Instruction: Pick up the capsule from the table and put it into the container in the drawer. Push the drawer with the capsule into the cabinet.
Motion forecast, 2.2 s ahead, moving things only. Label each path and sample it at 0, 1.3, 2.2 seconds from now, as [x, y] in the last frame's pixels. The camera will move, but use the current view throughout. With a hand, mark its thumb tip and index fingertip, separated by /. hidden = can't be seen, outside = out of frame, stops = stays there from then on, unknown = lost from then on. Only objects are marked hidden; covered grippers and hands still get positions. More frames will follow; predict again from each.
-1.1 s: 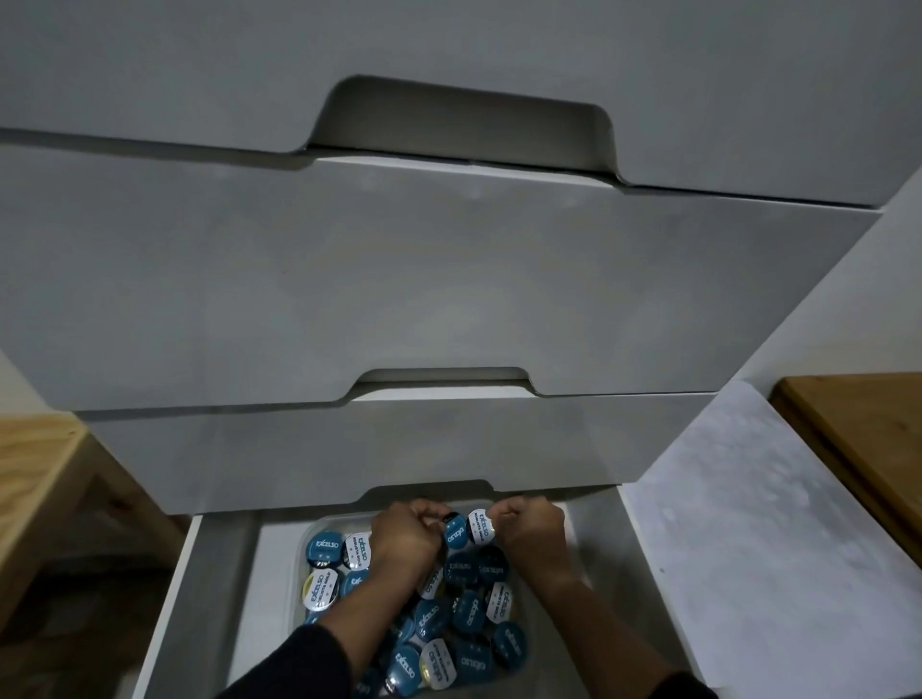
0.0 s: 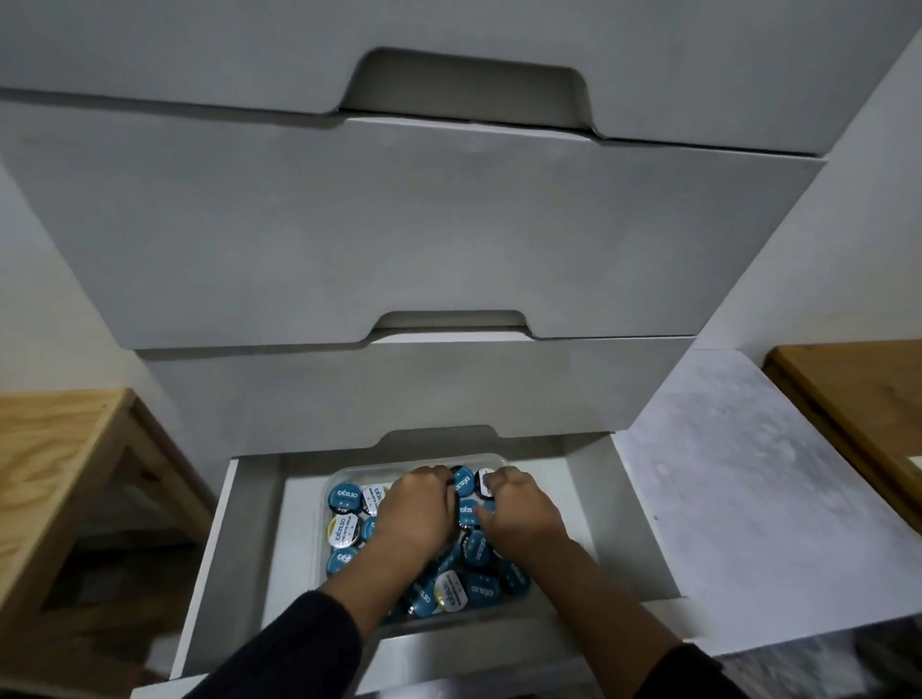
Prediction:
white plastic drawer: [425, 584] [440, 568] [433, 472]
left hand: [452, 475]/[450, 473] [379, 687]/outside [380, 511]/[261, 520]
right hand: [476, 496]/[485, 475] [539, 680]/[644, 635] [501, 502]/[583, 487]

